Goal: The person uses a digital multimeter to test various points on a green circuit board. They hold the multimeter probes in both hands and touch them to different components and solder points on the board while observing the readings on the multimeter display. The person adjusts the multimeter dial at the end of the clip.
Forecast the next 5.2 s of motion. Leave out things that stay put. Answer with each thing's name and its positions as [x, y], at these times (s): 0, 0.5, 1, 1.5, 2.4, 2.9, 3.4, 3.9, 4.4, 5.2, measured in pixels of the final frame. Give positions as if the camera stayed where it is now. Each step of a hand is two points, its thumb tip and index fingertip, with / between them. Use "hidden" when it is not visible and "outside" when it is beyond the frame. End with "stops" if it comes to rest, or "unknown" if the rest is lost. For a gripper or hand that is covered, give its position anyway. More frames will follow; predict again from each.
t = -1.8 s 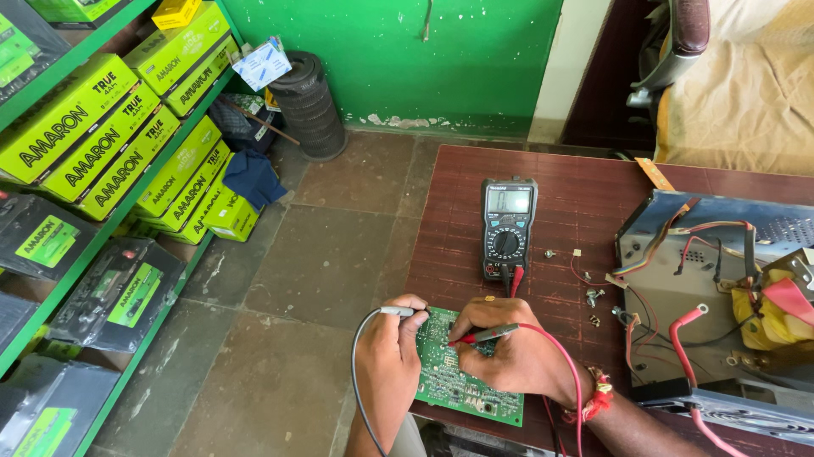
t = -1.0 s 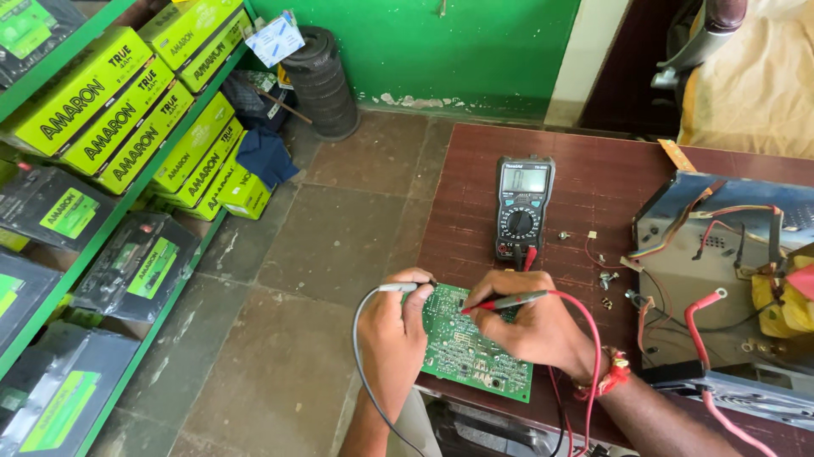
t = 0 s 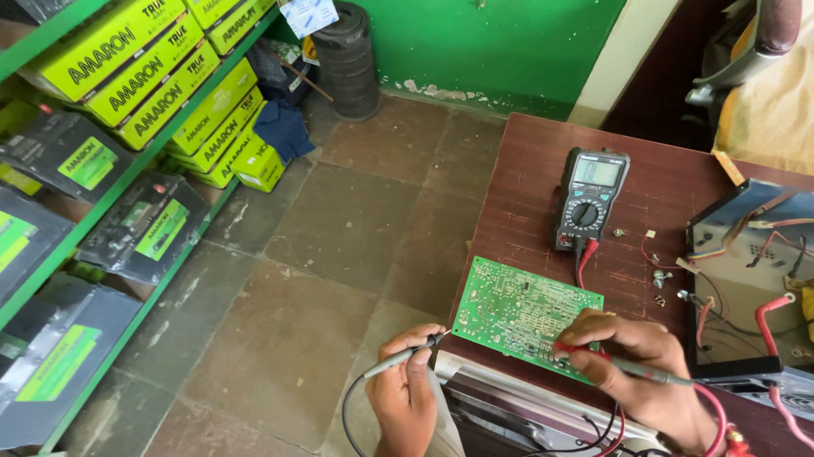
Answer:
red multimeter probe: [617, 363] [539, 326] [525, 342] [523, 345] [538, 333] [544, 331] [533, 338] [525, 341] [553, 325] [565, 330]
right hand: [578, 356]/[572, 346] [505, 337]/[496, 323] [494, 348]/[490, 339] [492, 352]/[488, 340] [505, 340]/[499, 333] [510, 336]/[507, 331] [500, 344]/[496, 339] [493, 349]/[487, 339] [518, 332]/[514, 329] [535, 327]/[529, 328]

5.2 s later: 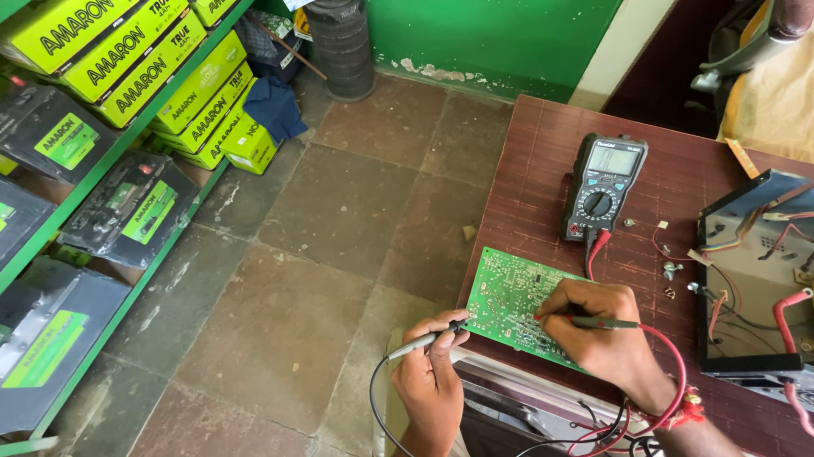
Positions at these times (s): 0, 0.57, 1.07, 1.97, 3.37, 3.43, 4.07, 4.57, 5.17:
red multimeter probe: [585, 321] [584, 321] [582, 320] [531, 356] hidden hidden [469, 342] [460, 332] [450, 336]
black multimeter probe: [426, 339] [427, 342] [424, 342] [561, 398] [708, 359] [702, 357] [622, 322] [608, 322] [606, 324]
left hand: [443, 331]/[446, 322] [443, 334]/[447, 328] [441, 334]/[442, 329] [538, 403]/[551, 389] [563, 268]/[561, 257] [557, 272]/[556, 261] [467, 341]/[469, 325] [458, 330]/[461, 318] [448, 332]/[455, 319]
right hand: [552, 318]/[546, 318] [552, 317]/[546, 317] [549, 317]/[545, 317] [551, 398]/[551, 356] [668, 338]/[672, 315] [661, 336]/[663, 314] [582, 322]/[577, 312] [571, 322]/[565, 313] [571, 325]/[566, 314]

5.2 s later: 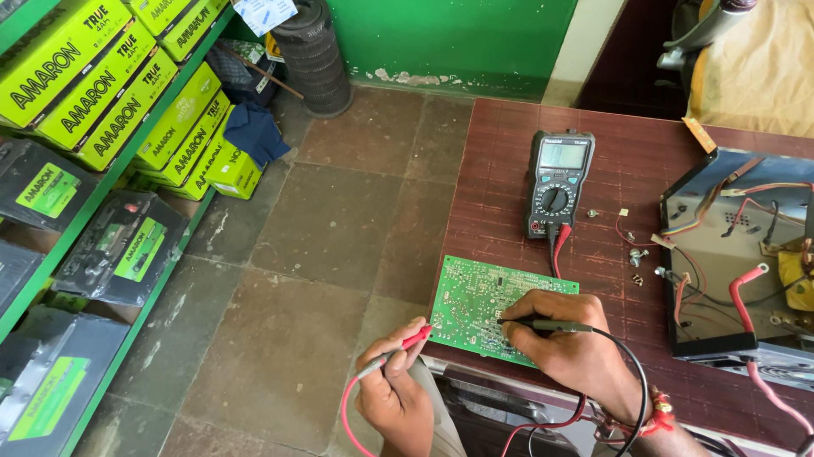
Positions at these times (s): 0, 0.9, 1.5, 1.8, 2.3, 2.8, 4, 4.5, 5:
red multimeter probe: [394, 352] [395, 359] [402, 357] [402, 358] [405, 357] [411, 353] stops
left hand: [393, 348]/[398, 334] [393, 351]/[400, 341] [399, 350]/[404, 339] [399, 351]/[405, 339] [402, 353]/[410, 340] [408, 348]/[414, 337] stops

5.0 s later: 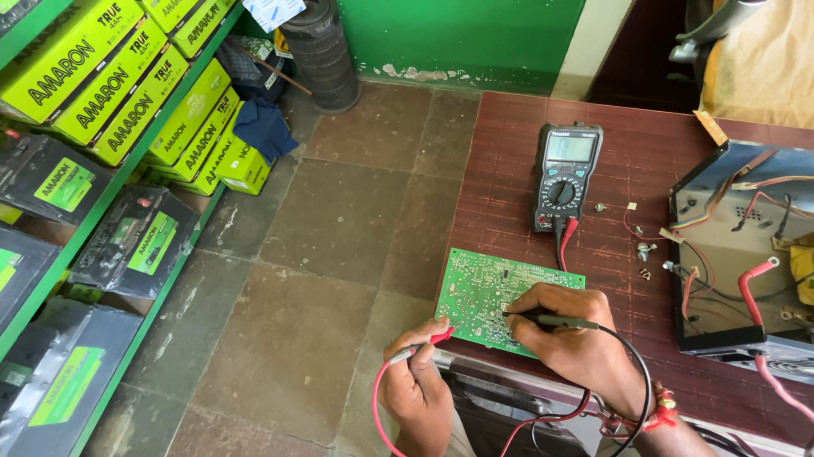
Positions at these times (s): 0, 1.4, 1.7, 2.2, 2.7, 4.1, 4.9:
red multimeter probe: [421, 345] [445, 337] [415, 327] [418, 314] [421, 313] [432, 319] [430, 322]
left hand: [417, 341]/[424, 329] [447, 336]/[449, 320] [416, 325]/[416, 313] [419, 316]/[423, 299] [422, 315]/[427, 300] [432, 318]/[438, 304] [430, 319]/[435, 305]

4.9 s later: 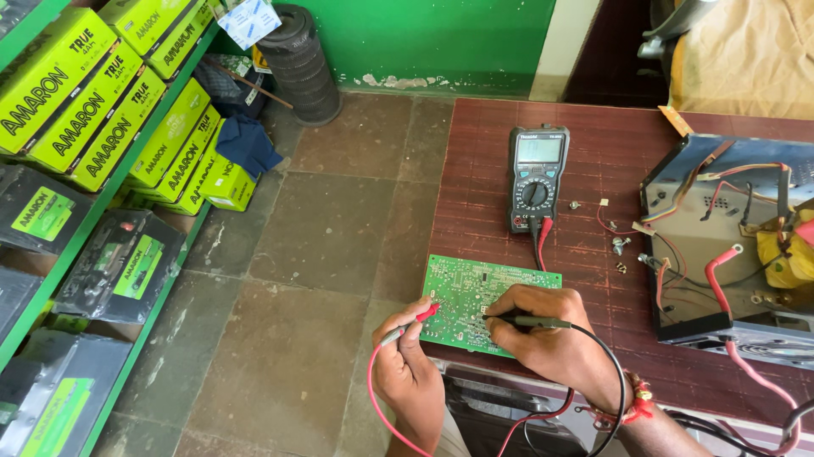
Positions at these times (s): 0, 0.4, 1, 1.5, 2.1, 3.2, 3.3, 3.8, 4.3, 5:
red multimeter probe: [410, 326] [423, 329] [435, 334] [434, 336] [437, 334] [434, 330] stops
black multimeter probe: [527, 321] [540, 315] [543, 314] [527, 318] [535, 315] [492, 350] [490, 350] [490, 348] [508, 343] [504, 345]
left hand: [409, 324]/[413, 309] [425, 331]/[427, 317] [437, 332]/[442, 316] [434, 333]/[440, 318] [436, 330]/[442, 317] [431, 330]/[439, 315] stops
right hand: [495, 323]/[492, 314] [502, 318]/[501, 311] [505, 314]/[503, 307] [494, 318]/[492, 305] [499, 316]/[500, 306] [467, 358]/[462, 337] [465, 357]/[461, 336] [466, 355]/[462, 334] [478, 348]/[479, 337] [477, 350]/[475, 340]

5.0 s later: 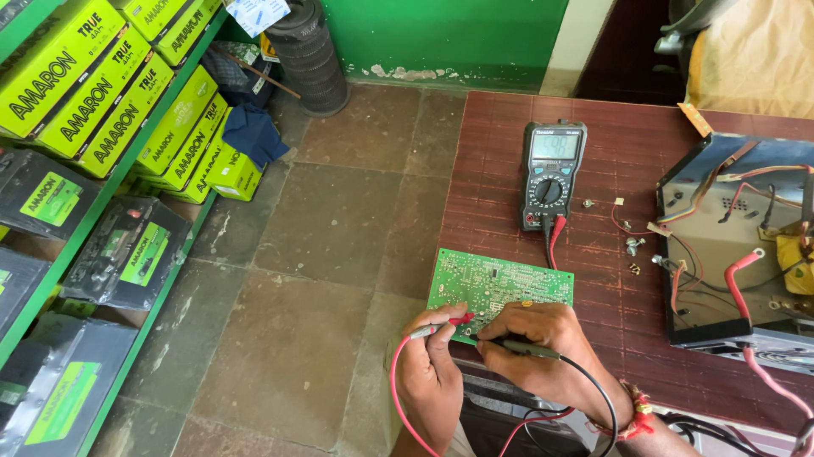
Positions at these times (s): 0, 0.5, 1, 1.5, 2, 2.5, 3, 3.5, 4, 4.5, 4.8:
black multimeter probe: [515, 347] [530, 339] [518, 341] [518, 341] [520, 334] [520, 335] [518, 335] [518, 335] [514, 337] [507, 336] [506, 336]
right hand: [487, 351]/[485, 341] [493, 338]/[495, 330] [490, 344]/[486, 335] [490, 342]/[486, 334] [489, 335]/[489, 325] [489, 336]/[489, 325] [489, 336]/[487, 326] [487, 335]/[487, 326] [480, 341]/[481, 327] stops

